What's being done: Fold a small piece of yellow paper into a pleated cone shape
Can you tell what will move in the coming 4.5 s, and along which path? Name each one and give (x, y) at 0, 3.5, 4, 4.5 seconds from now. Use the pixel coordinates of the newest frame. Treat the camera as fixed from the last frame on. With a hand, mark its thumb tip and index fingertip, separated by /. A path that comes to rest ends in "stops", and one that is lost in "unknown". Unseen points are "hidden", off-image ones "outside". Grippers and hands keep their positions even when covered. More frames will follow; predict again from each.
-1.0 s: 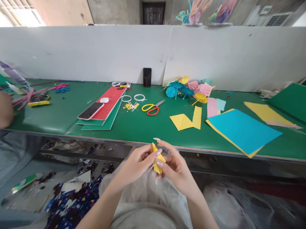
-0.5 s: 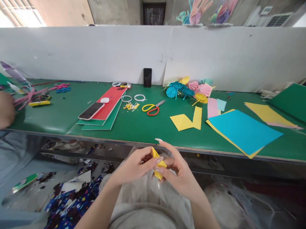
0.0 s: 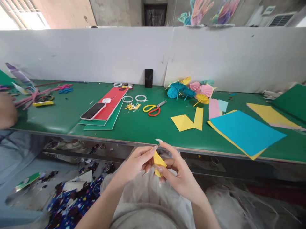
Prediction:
right hand: (158, 167)/(158, 143) (160, 165)/(159, 145) (162, 156)/(157, 161) (153, 160)/(156, 165)

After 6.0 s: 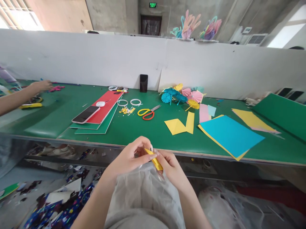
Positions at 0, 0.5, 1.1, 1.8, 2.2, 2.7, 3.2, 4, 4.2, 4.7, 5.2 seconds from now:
small folded yellow paper cone: (155, 161) (155, 163) (156, 160) (154, 161) (153, 162) (148, 172) (140, 173) (142, 152) (143, 152) (143, 154) (146, 156)
left hand: (154, 154)/(150, 150) (155, 156)/(151, 155) (155, 155)/(150, 155) (154, 156)/(151, 152) (152, 159)/(147, 159) (149, 167)/(139, 169) (135, 160)/(133, 169) (142, 153)/(140, 167) (146, 154)/(142, 163) (145, 156)/(141, 164) (141, 157)/(141, 165)
right hand: (155, 151)/(156, 166) (155, 153)/(155, 168) (153, 159)/(152, 168) (152, 161)/(150, 169) (152, 164)/(150, 171) (143, 177)/(142, 181) (136, 172)/(136, 182) (143, 174)/(139, 146) (140, 177)/(138, 148) (140, 175)/(138, 150) (144, 169)/(140, 154)

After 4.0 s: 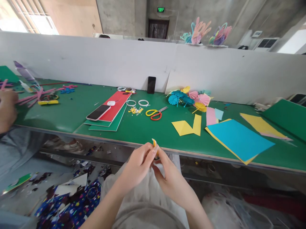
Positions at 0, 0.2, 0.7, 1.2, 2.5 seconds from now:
left hand: (156, 148)/(153, 161) (159, 149)/(155, 158) (159, 151)/(154, 158) (155, 152)/(154, 160) (165, 148)/(171, 143)
right hand: (156, 168)/(152, 142) (153, 170)/(151, 144) (154, 168)/(151, 146) (159, 162)/(154, 149) (159, 152)/(154, 150)

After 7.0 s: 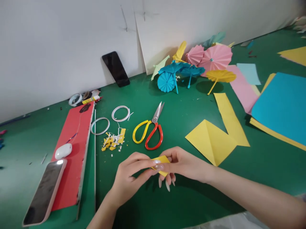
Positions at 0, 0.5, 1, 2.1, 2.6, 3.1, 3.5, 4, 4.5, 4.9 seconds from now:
small folded yellow paper cone: (162, 164) (157, 164) (160, 164) (157, 164) (156, 166) stops
left hand: (154, 169)/(159, 165) (152, 168)/(153, 167) (152, 164)/(150, 166) (148, 160)/(144, 152) (153, 166)/(153, 154) (155, 168)/(156, 155) (156, 166)/(157, 154) (156, 165)/(156, 152) (154, 163)/(153, 151) (155, 165)/(154, 152)
right hand: (155, 172)/(159, 173) (155, 162)/(159, 172) (155, 184)/(160, 176) (154, 172)/(161, 178) (155, 182)/(159, 180) (154, 182)/(158, 182) (158, 180)/(158, 181) (157, 182)/(159, 180) (152, 188)/(159, 188) (155, 194)/(158, 187)

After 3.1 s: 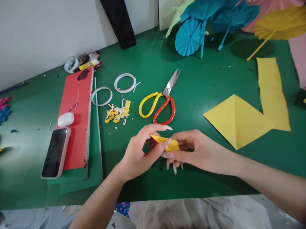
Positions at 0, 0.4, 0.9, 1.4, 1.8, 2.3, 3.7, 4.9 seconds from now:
left hand: (164, 143)/(166, 130) (165, 142)/(168, 130) (166, 141)/(167, 127) (163, 139)/(164, 125) (165, 141)/(165, 127) (164, 136)/(160, 144) (161, 136)/(158, 145) (166, 145)/(157, 153)
right hand: (163, 159)/(166, 158) (166, 156)/(167, 158) (165, 158)/(167, 156) (162, 164)/(167, 164) (164, 171)/(167, 163) (163, 164)/(171, 159) (162, 156)/(173, 161) (161, 160)/(169, 163)

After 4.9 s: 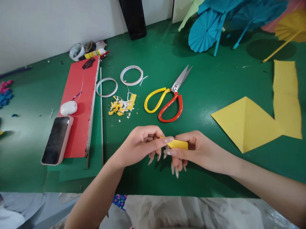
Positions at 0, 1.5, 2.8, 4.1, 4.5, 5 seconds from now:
small folded yellow paper cone: (175, 144) (178, 142) (174, 133) stops
left hand: (172, 141)/(162, 149) (174, 137)/(159, 144) (168, 130)/(161, 133) (169, 128)/(164, 134) stops
right hand: (165, 156)/(173, 159) (169, 158)/(169, 150) (166, 144)/(163, 139) (166, 141)/(167, 140) stops

